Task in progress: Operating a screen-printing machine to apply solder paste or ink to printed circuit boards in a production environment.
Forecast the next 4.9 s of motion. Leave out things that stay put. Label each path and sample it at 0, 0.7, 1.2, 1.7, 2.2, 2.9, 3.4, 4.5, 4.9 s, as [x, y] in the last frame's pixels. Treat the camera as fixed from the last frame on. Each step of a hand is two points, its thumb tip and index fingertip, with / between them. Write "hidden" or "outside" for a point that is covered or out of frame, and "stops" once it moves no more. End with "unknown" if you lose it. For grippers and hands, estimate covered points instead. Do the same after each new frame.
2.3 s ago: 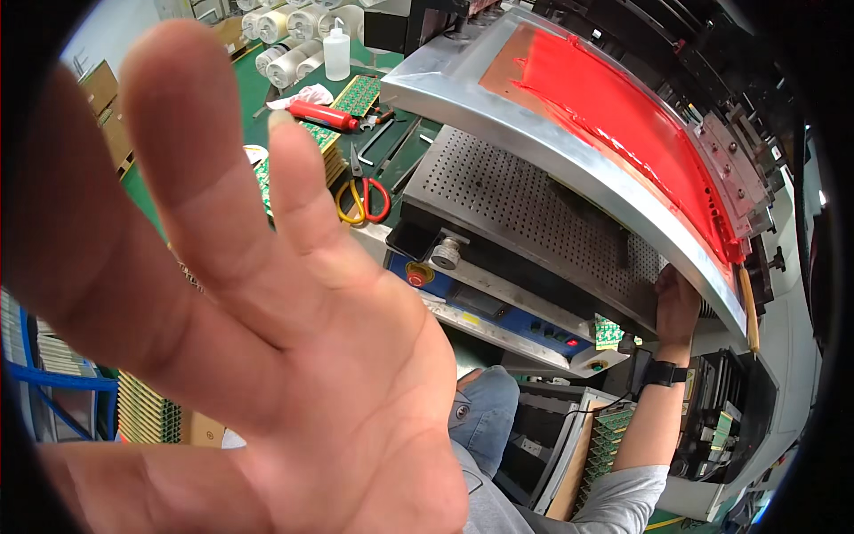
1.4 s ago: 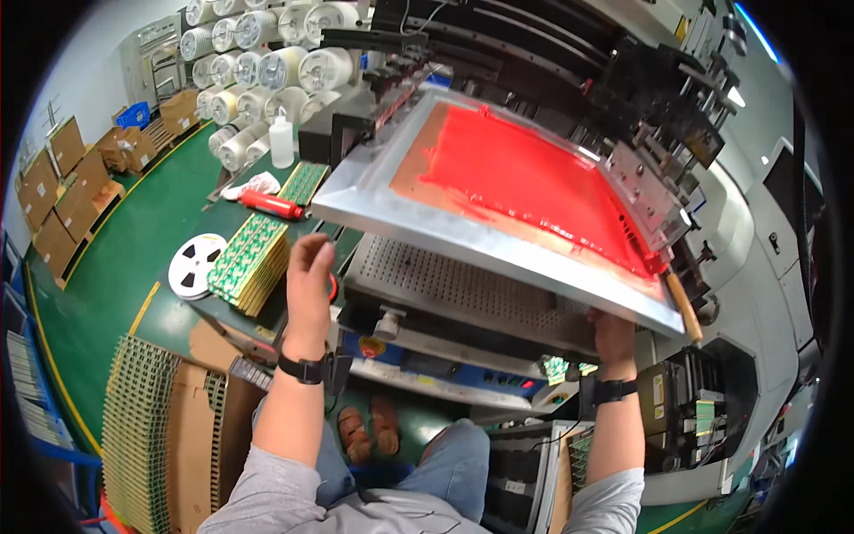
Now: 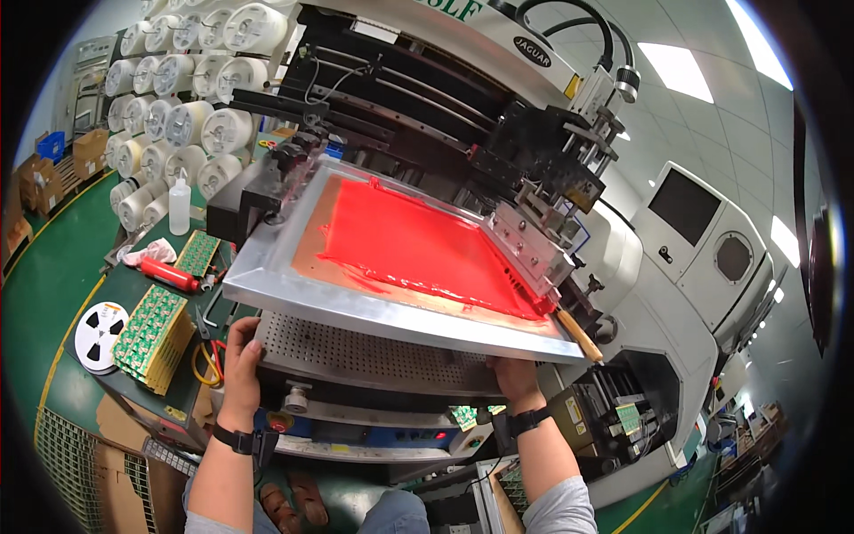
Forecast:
left hand: [255, 343]/[259, 322] [256, 331]/[262, 313] [256, 336]/[262, 318] [260, 336]/[265, 318] [261, 335]/[266, 318] [266, 337]/[266, 317] [272, 340]/[265, 320] stops
right hand: [497, 344]/[493, 340] [519, 333]/[510, 337] [514, 333]/[507, 340] [514, 333]/[507, 339] [514, 333]/[508, 339] [518, 334]/[513, 339] stops

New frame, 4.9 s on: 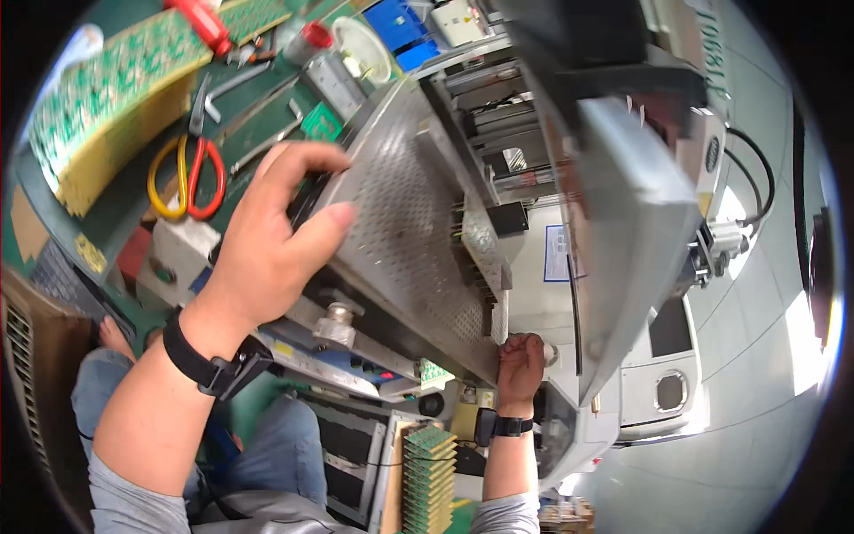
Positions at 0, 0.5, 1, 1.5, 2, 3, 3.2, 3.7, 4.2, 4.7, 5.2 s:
green printed circuit board panel: [434, 372] [434, 372] [434, 372] [434, 372] [434, 372] [420, 360] [422, 369] [430, 369] [510, 405] [530, 444] [526, 441]
left hand: [345, 216]/[340, 168] [312, 210]/[317, 166] [295, 197]/[309, 159] [276, 175]/[297, 147] [253, 138]/[286, 110] [274, 157]/[297, 124] [275, 165]/[294, 135] [271, 164]/[296, 137] [253, 148]/[282, 121] [247, 143]/[278, 120] [248, 140]/[279, 121]
right hand: [536, 339]/[526, 340] [506, 337]/[506, 332] [507, 330]/[499, 328] [508, 325]/[502, 324] [516, 374]/[511, 371] [402, 376]/[396, 372] [404, 379]/[399, 377] [408, 377]/[405, 378] [487, 419]/[485, 419] [512, 453]/[511, 452] [508, 451]/[505, 450]

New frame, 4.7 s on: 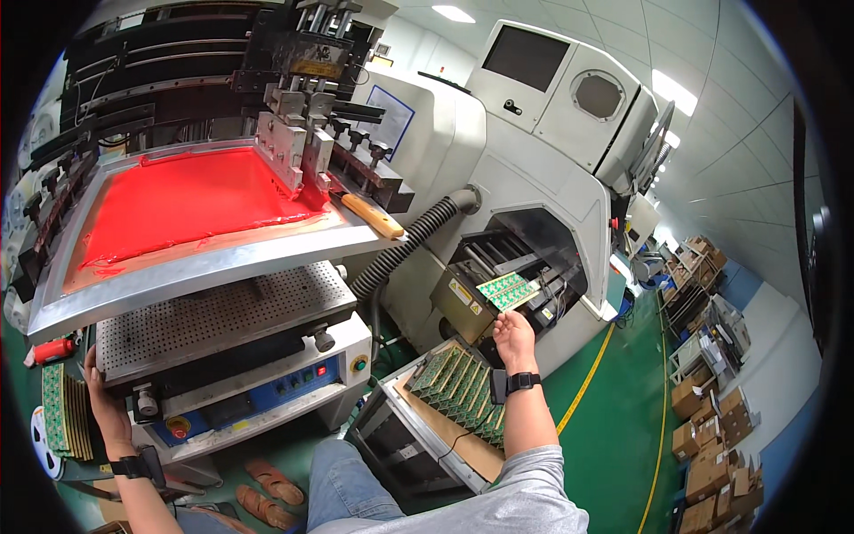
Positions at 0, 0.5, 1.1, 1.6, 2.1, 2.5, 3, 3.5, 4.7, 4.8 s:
green printed circuit board panel: [508, 290] [505, 290] [525, 282] stops
left hand: [89, 371]/[93, 347] [89, 370]/[94, 346] [88, 370]/[93, 346] [100, 364]/[104, 342] [111, 368]/[110, 344] [101, 372]/[101, 345] [108, 369]/[109, 346] [109, 358]/[109, 336] [113, 358]/[112, 337] [104, 361]/[102, 341]
right hand: [509, 310]/[507, 311] [508, 312]/[504, 313] [523, 303]/[516, 300] [446, 282]/[442, 280] [303, 249]/[302, 253] [289, 256]/[292, 267] [298, 261]/[303, 265] [295, 245]/[297, 256] [299, 248]/[299, 257] [288, 247]/[288, 256]

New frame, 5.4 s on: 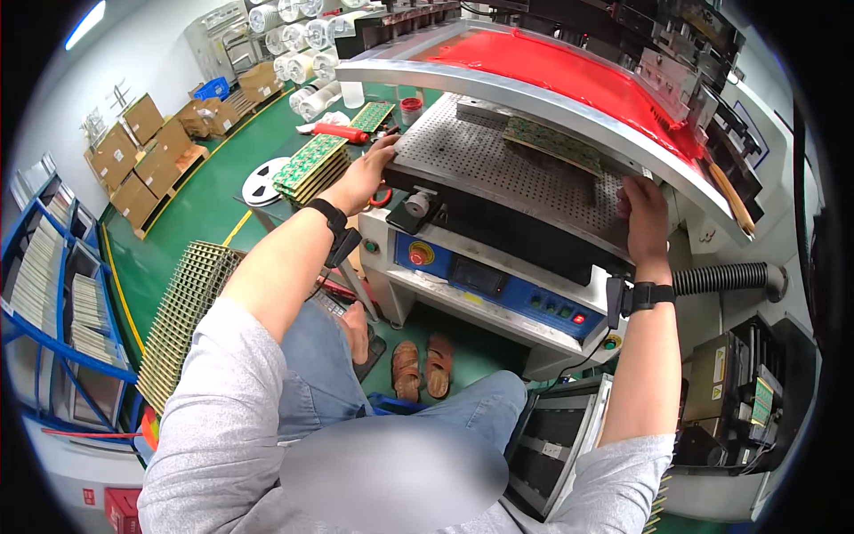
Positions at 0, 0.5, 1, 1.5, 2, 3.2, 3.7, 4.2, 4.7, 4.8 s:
green printed circuit board panel: [552, 144] [552, 144] [552, 144] [552, 144] [552, 144] [552, 144] [552, 144] [552, 144] [542, 137] [533, 138]
left hand: [388, 150]/[400, 141] [390, 151]/[407, 141] [393, 155]/[409, 144] [397, 152]/[411, 142] [392, 153]/[408, 142] [396, 156]/[410, 144] [396, 156]/[411, 144] [366, 150]/[362, 141] [295, 160]/[281, 151] [299, 166]/[282, 155]

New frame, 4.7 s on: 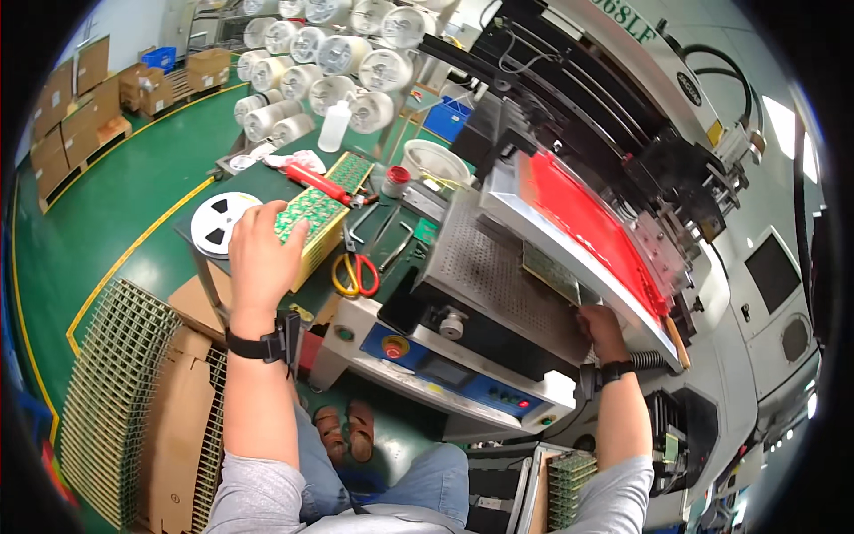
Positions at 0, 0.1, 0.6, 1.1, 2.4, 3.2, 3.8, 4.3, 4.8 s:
green printed circuit board panel: [551, 274] [545, 273] [547, 268] hidden [626, 378] stops
green printed circuit board panel: [306, 216] [301, 218] [295, 222] [313, 194] [475, 258] hidden hidden hidden hidden
left hand: [299, 228]/[278, 206] [299, 236]/[275, 211] [296, 262]/[274, 227] [296, 235]/[280, 203] [474, 265]/[478, 224] [541, 162]/[552, 162] [549, 189]/[555, 180] [554, 217]/[558, 203] [530, 237]/[532, 220]
right hand: [581, 306]/[579, 315] [580, 305]/[578, 314] [601, 290]/[590, 290] [639, 320]/[633, 308] [608, 391]/[606, 390] [558, 333]/[573, 310] stops

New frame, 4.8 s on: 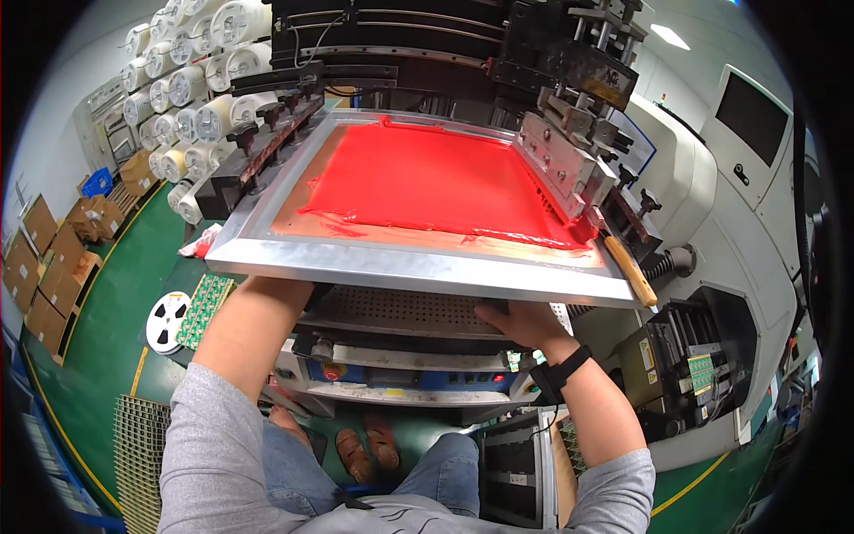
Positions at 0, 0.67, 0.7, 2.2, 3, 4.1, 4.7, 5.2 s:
green printed circuit board panel: [518, 358] [518, 358] [518, 358] [540, 343] [716, 326] [715, 361] [737, 361] [737, 361]
left hand: [361, 229]/[368, 205] [374, 400]/[393, 386] [379, 409]/[397, 397] [385, 436]/[398, 413] [402, 447]/[418, 423] [401, 450]/[414, 428] [401, 436]/[422, 422] [224, 362]/[235, 328]
right hand: [480, 312]/[493, 272] [538, 377]/[544, 347] [544, 381]/[548, 357] [538, 356]/[531, 356] [706, 359]/[703, 364] [718, 385]/[714, 381] [722, 371]/[719, 369] [745, 487]/[723, 464]

